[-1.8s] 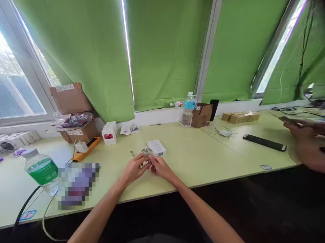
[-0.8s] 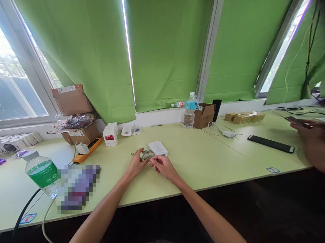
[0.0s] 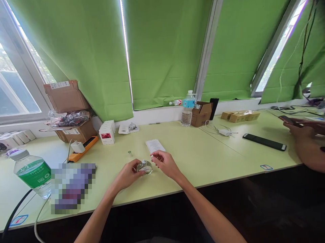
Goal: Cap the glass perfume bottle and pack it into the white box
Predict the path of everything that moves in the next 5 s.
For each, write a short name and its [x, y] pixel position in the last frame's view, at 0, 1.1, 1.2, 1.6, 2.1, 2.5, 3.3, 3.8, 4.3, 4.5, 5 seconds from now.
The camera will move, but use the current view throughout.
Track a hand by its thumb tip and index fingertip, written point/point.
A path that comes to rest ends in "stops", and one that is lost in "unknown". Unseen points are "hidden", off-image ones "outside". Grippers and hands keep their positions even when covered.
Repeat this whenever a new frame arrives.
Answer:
right hand: [153, 158]/[151, 158] [148, 164]/[142, 160] [147, 164]/[142, 160] [147, 165]/[141, 160] [148, 165]/[141, 160] [148, 166]/[141, 160] [148, 166]/[141, 160] [147, 164]/[140, 161] [145, 164]/[144, 162] [144, 163]/[145, 163] [144, 162]/[141, 161]

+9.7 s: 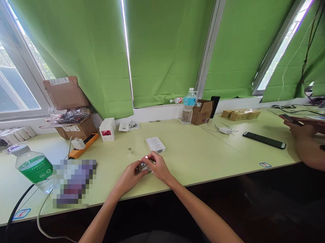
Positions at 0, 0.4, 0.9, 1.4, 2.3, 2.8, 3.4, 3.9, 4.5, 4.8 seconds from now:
left hand: [147, 170]/[146, 170] [147, 170]/[146, 170] [147, 170]/[146, 170] [147, 170]/[146, 169] [147, 170]/[145, 169] [147, 170]/[145, 170] [146, 168]/[145, 164] [135, 148]/[133, 144] [132, 154]/[134, 150] [134, 155]/[135, 151]
right hand: [144, 159]/[146, 161] [143, 159]/[147, 161] [143, 161]/[146, 161] [142, 162]/[142, 156] [152, 153]/[150, 155] [151, 155]/[150, 157] stops

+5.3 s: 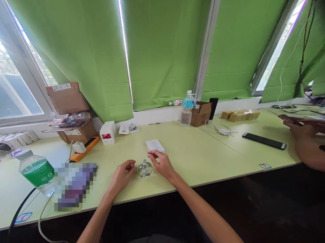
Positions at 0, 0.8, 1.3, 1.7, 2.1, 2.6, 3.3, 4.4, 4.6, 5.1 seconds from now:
right hand: [151, 157]/[148, 155] [147, 166]/[144, 164] [145, 165]/[145, 165] [144, 164]/[145, 166] [145, 164]/[146, 166] [145, 163]/[146, 166] [144, 164]/[143, 162] [146, 165]/[143, 163] [146, 164]/[144, 164] [146, 164]/[145, 166]

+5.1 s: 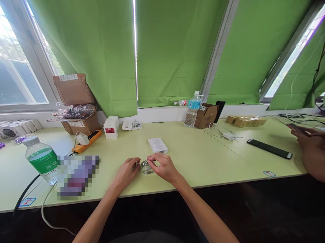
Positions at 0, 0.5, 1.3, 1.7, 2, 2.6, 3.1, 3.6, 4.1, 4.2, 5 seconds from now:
small silver perfume cap: [137, 163] [137, 163] [135, 158] [137, 155] [141, 154] [146, 156] [149, 157] [149, 158] stops
left hand: [139, 166]/[142, 162] [139, 166]/[142, 162] [138, 160]/[137, 154] [140, 157]/[138, 152] [142, 157]/[140, 150] [148, 159]/[146, 153] [150, 161]/[150, 155] [150, 163]/[150, 155] stops
right hand: [150, 161]/[149, 163] [150, 161]/[148, 160] [156, 153]/[154, 156] [156, 154]/[155, 157] [156, 154]/[155, 157] [156, 155]/[155, 157] stops

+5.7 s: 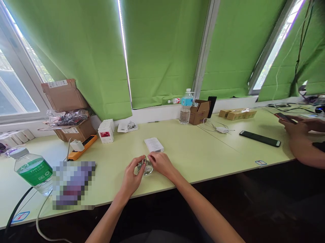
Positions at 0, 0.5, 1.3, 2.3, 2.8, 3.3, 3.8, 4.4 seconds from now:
round glass perfume bottle: [147, 168] [147, 168] [146, 168] [146, 168] [146, 168] [147, 168] [143, 165] [138, 162]
small silver perfume cap: [144, 161] [144, 160] [144, 158] [145, 158] [145, 159] [145, 159] [141, 156] [136, 153]
left hand: [145, 166]/[145, 158] [145, 166]/[145, 158] [148, 167]/[148, 162] [150, 168]/[150, 160] [150, 168]/[150, 160] [150, 168]/[150, 160] [146, 166]/[144, 157] [138, 163]/[136, 154]
right hand: [150, 157]/[151, 160] [150, 157]/[150, 160] [147, 156]/[143, 154] [145, 160]/[140, 158] [146, 161]/[141, 158] [146, 161]/[141, 160] [145, 159]/[141, 154] [146, 162]/[142, 157]

